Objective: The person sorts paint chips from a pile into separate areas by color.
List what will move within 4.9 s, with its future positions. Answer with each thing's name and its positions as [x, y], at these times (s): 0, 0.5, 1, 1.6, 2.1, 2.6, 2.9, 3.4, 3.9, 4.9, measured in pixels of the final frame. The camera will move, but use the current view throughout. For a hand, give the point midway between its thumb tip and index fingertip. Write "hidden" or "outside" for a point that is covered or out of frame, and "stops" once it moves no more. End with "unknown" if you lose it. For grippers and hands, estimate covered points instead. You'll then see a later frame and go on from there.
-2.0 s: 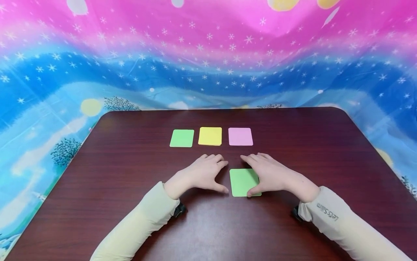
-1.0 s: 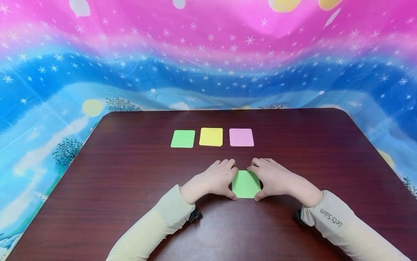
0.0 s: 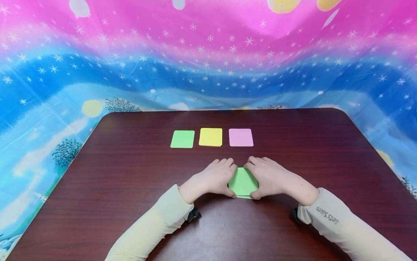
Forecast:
green square paint chip: [243, 181] [234, 175] [226, 169] [211, 162] [202, 154] [193, 146] [189, 142] [183, 140] stops
left hand: [237, 185] [229, 176] [221, 171] [208, 162] [198, 155] [190, 146] [186, 143] [181, 140] stops
right hand: [251, 183] [242, 176] [233, 170] [219, 163] [208, 155] [200, 147] [196, 144] [190, 141] stops

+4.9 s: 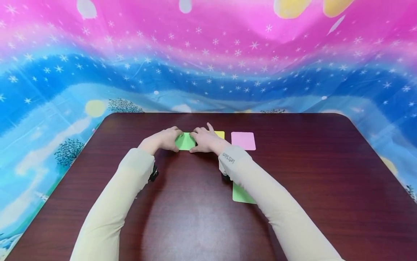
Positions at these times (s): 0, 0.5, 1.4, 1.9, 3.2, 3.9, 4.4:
green square paint chip: [244, 191] [244, 191] [244, 191] [248, 190] [228, 173] [203, 154] [193, 145]
left hand: [183, 142] [190, 142] [221, 170] [240, 188] [223, 174] [198, 154] [188, 147]
right hand: [191, 142] [201, 144] [234, 164] [255, 187] [237, 175] [212, 155] [201, 148]

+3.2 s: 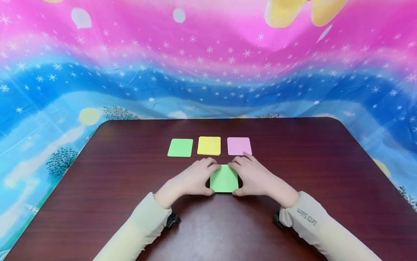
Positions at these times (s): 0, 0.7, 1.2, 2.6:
green square paint chip: [224, 178] [199, 159] [189, 151] [181, 148]
left hand: [219, 179] [194, 160] [184, 152] [178, 151]
right hand: [233, 180] [208, 161] [197, 153] [187, 150]

